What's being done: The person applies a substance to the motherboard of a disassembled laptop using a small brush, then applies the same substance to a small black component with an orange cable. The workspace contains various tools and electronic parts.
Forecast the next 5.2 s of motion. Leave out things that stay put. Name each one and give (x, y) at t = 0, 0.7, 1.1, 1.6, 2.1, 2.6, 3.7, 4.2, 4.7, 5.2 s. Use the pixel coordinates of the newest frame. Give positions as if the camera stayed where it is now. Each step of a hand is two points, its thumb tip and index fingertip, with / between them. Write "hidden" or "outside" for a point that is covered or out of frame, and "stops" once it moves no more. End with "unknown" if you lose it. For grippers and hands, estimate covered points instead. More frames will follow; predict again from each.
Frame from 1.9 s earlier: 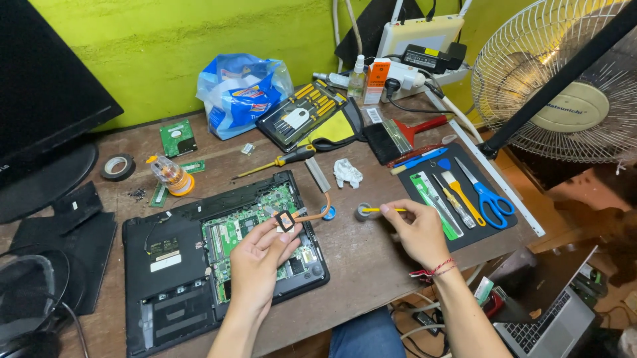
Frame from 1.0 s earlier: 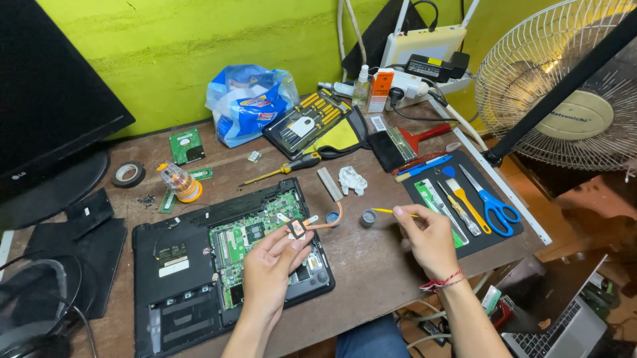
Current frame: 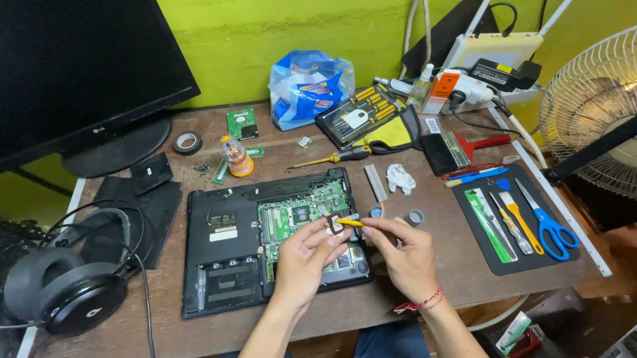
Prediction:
small yellow applicator brush: (355, 224) (346, 226) (344, 226) (341, 229) (342, 227) (343, 224) stops
right hand: (367, 230)/(362, 222) (358, 235)/(353, 227) (356, 235)/(353, 228) (352, 236)/(344, 228) (357, 235)/(351, 229) (357, 229)/(352, 223) (361, 225)/(356, 220) (361, 222)/(356, 217) (358, 222)/(355, 222) (359, 223)/(354, 222)

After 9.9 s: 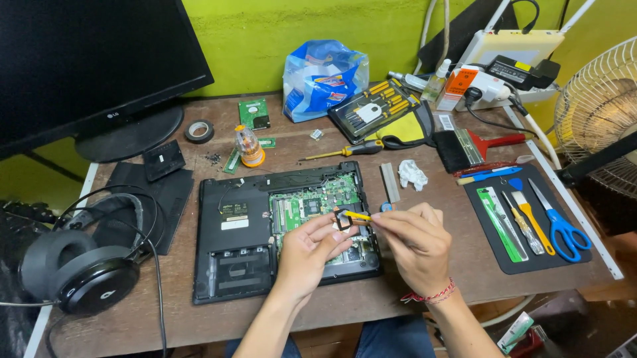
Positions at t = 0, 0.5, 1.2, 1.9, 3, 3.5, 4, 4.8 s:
small yellow applicator brush: (361, 217) (362, 216) (359, 220) (362, 216) (355, 220) (352, 224) stops
right hand: (376, 224)/(373, 219) (381, 220)/(374, 219) (378, 225)/(371, 222) (381, 222)/(374, 221) (368, 228)/(363, 224) (366, 234)/(362, 231) stops

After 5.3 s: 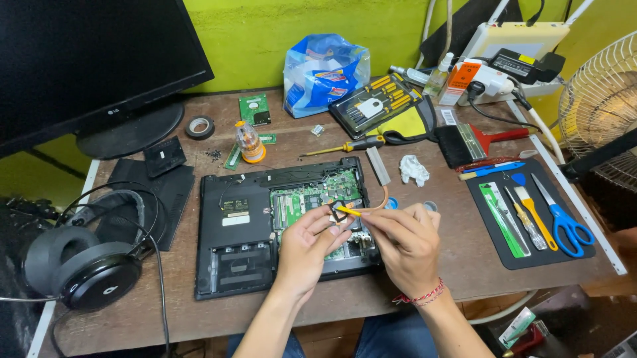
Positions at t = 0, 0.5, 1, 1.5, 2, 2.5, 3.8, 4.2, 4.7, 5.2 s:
right hand: (366, 220)/(362, 218) (368, 220)/(363, 218) (368, 222)/(363, 219) (366, 219)/(360, 217) (367, 222)/(362, 219) (369, 224)/(364, 224) stops

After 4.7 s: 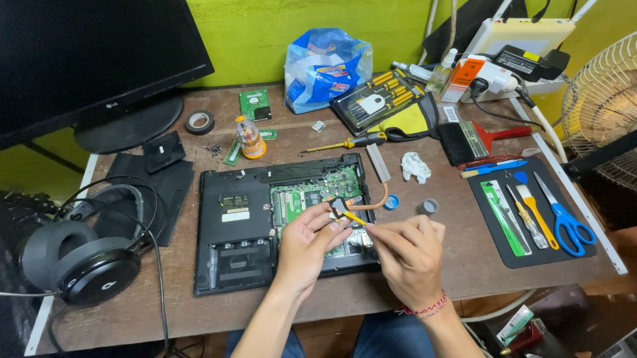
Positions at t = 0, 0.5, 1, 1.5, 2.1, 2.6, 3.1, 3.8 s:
heatsink with black plate and copper pipe: (339, 207) (339, 206) (340, 205) (339, 205) (338, 205) (341, 205) (357, 210) (349, 208)
small yellow applicator brush: (356, 219) (356, 216) (354, 215) (352, 215) (354, 218) (358, 221) (409, 217) (459, 203)
left hand: (339, 225)/(332, 202) (339, 224)/(335, 202) (339, 223)/(332, 201) (338, 224)/(333, 200) (338, 223)/(332, 201) (341, 222)/(335, 200) (355, 225)/(348, 203) (349, 225)/(339, 204)
right hand: (370, 230)/(366, 229) (370, 226)/(364, 226) (368, 226)/(362, 222) (366, 225)/(361, 222) (367, 228)/(362, 227) (368, 230)/(364, 230) (419, 220)/(413, 216) (454, 199)/(449, 199)

